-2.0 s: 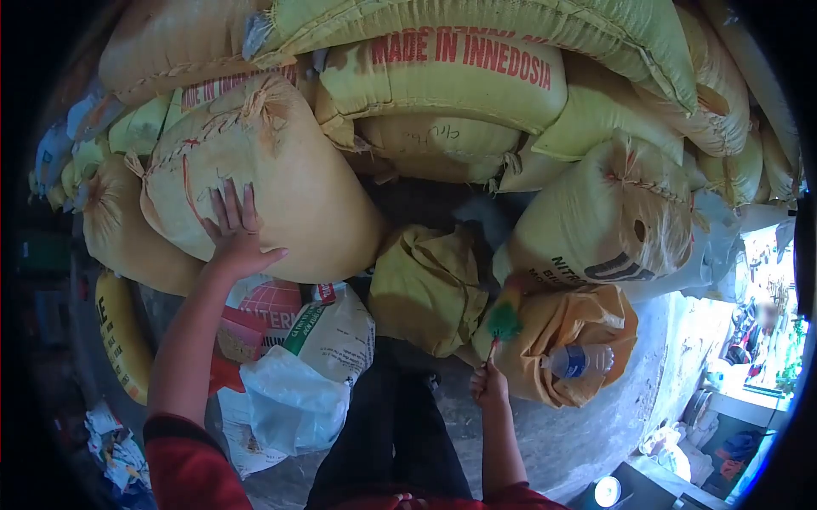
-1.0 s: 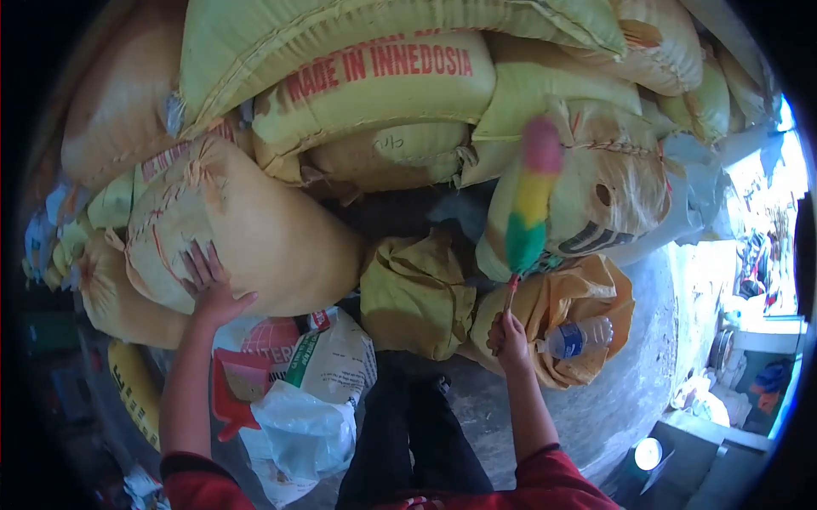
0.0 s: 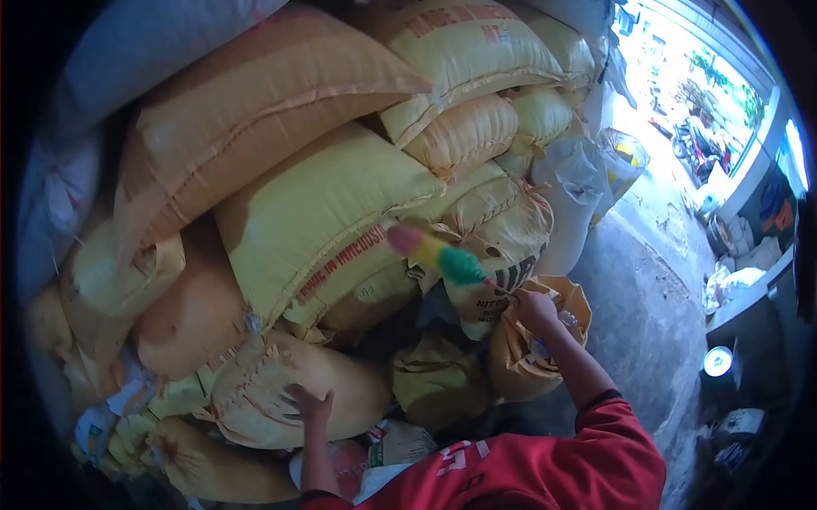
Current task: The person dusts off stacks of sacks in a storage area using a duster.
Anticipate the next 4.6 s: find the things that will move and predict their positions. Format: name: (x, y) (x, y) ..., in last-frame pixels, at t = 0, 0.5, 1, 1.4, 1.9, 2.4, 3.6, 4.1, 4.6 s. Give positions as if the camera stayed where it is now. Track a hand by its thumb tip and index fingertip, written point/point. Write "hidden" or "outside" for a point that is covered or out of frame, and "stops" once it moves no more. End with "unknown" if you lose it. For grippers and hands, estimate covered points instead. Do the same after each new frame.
pink, yellow and green feather duster: (446, 259) (525, 200) (494, 210) (504, 211) (541, 209) (585, 189) (572, 144) (491, 160) (475, 176)
left hand: (333, 395)/(294, 382) (406, 181)/(393, 157) (410, 175)/(401, 152) (410, 175)/(401, 150) (406, 176)/(398, 151) stops
right hand: (515, 297)/(517, 297) (562, 244)/(560, 246) (548, 247)/(548, 251) (553, 249)/(553, 253) (565, 265)/(560, 271) (599, 252)/(597, 252) (588, 197)/(585, 200) (552, 211)/(549, 212) (542, 228)/(540, 229)

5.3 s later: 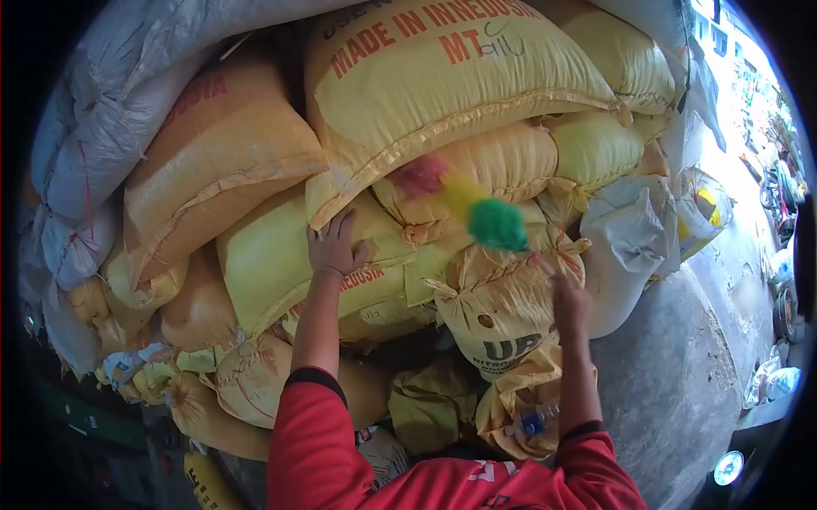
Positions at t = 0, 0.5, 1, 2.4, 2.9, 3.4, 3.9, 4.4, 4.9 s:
pink, yellow and green feather duster: (476, 210) (575, 230) (631, 188) (575, 113) (547, 211) (437, 240) (599, 291) (405, 255) (463, 292)
right hand: (558, 284)/(558, 279) (585, 334)/(586, 327) (591, 273)/(582, 275) (617, 252)/(615, 255) (568, 314)/(566, 317) (498, 314)/(499, 308) (573, 345)/(571, 342) (475, 338)/(480, 331) (494, 381)/(498, 386)

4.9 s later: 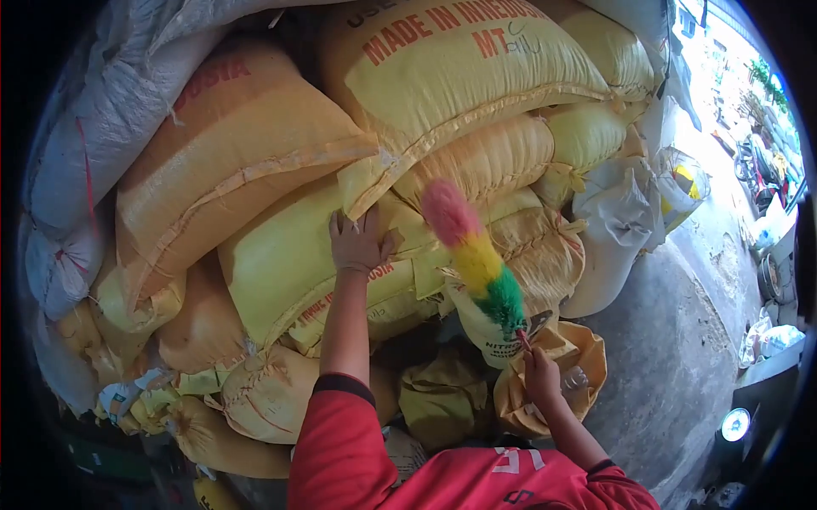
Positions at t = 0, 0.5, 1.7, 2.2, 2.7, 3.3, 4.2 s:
pink, yellow and green feather duster: (486, 274) (595, 283) (586, 201) (595, 171) (603, 167) (641, 179) (663, 171)
left hand: (385, 233)/(371, 205) (386, 231)/(372, 204) (387, 227)/(376, 207) (516, 200)/(502, 143) (508, 197)/(500, 140) (496, 181)/(491, 141) (502, 191)/(490, 144)
right hand: (528, 355)/(531, 359) (582, 347)/(579, 348) (603, 272)/(598, 277) (642, 226)/(642, 232) (647, 218)/(644, 220) (654, 233)/(650, 240) (665, 210)/(661, 214)

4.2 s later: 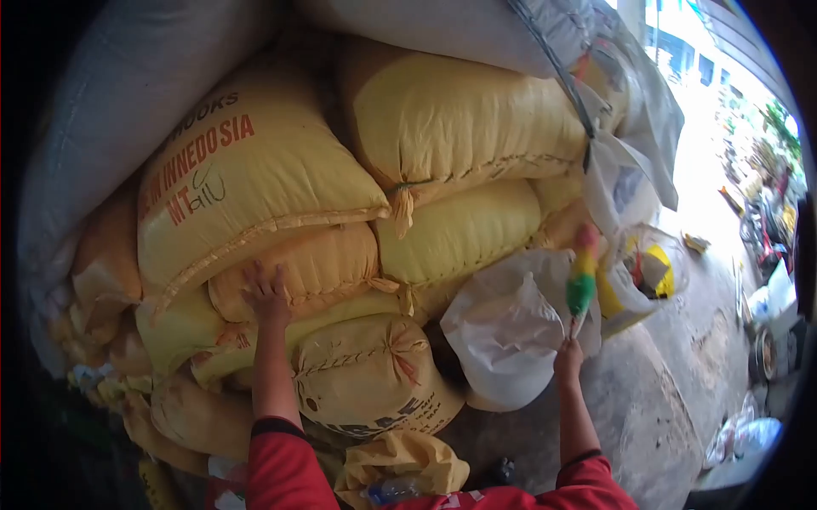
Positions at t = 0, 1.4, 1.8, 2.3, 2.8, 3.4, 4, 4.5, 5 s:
pink, yellow and green feather duster: (582, 280) (255, 83) (374, 181) (521, 126) (424, 114) (443, 117) (502, 212) (518, 308) (488, 328)
left hand: (289, 312)/(275, 266) (416, 480)/(403, 466) (429, 503)/(418, 490) outside/(427, 504) unknown
right hand: (567, 339)/(562, 342) (321, 118)/(305, 103) (500, 281)/(467, 218) (629, 331)/(622, 272) (558, 251)/(543, 203) (530, 224)/(509, 173) (616, 335)/(600, 277) (603, 381)/(596, 359) (588, 373)/(577, 359)

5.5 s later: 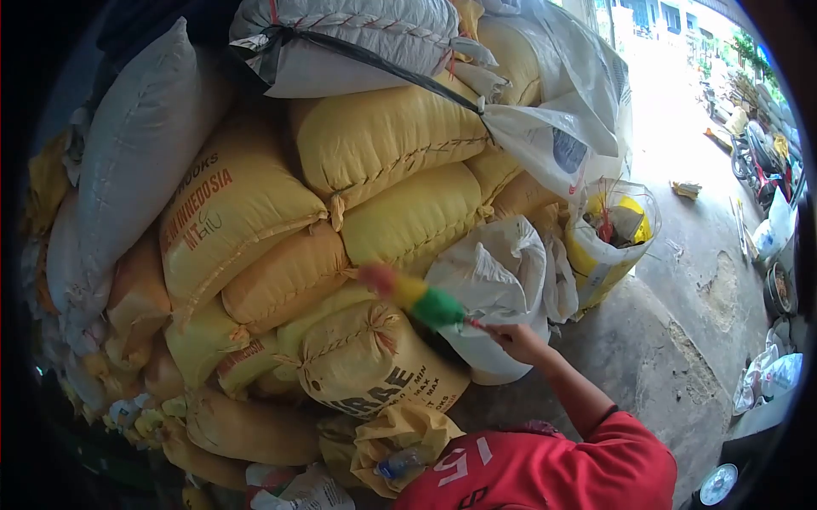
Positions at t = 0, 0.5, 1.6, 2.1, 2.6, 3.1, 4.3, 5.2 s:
pink, yellow and green feather duster: (421, 300) (481, 227) (505, 198) (514, 202) (508, 183) (566, 250) (545, 213) (544, 229)
right hand: (495, 333)/(487, 323) (519, 294)/(516, 289) (549, 250)/(544, 242) (555, 256)/(548, 245) (551, 224)/(548, 218) (597, 293)/(597, 289) (566, 248)/(564, 249) (564, 275)/(561, 278)

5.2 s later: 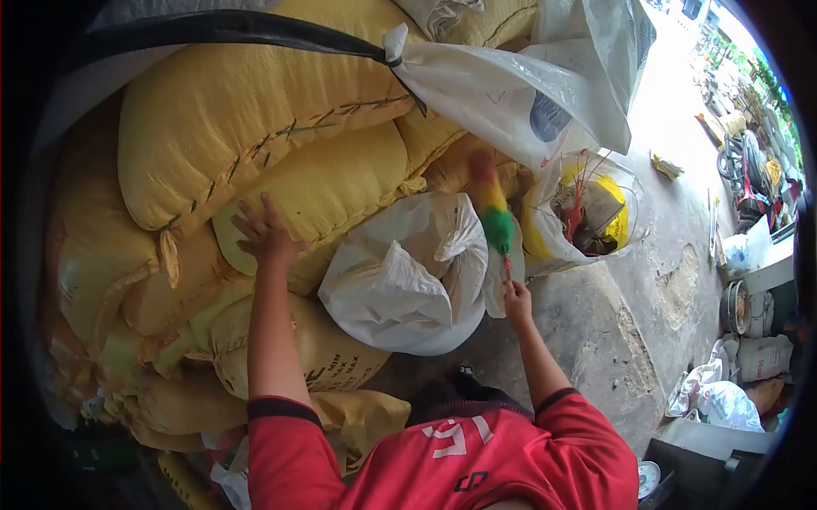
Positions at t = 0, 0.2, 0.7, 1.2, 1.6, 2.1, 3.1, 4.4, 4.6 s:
pink, yellow and green feather duster: (494, 214) (473, 232) (500, 311) (487, 297) (483, 345) (466, 349) (472, 349) (453, 405) (451, 382)
right hand: (509, 283)/(506, 284) (509, 303)/(507, 303) (518, 355)/(515, 361) (485, 367)/(479, 374) (467, 407)/(461, 415) (456, 418)/(451, 421) (461, 405)/(456, 409) (456, 446)/(456, 452) (459, 441)/(458, 445)

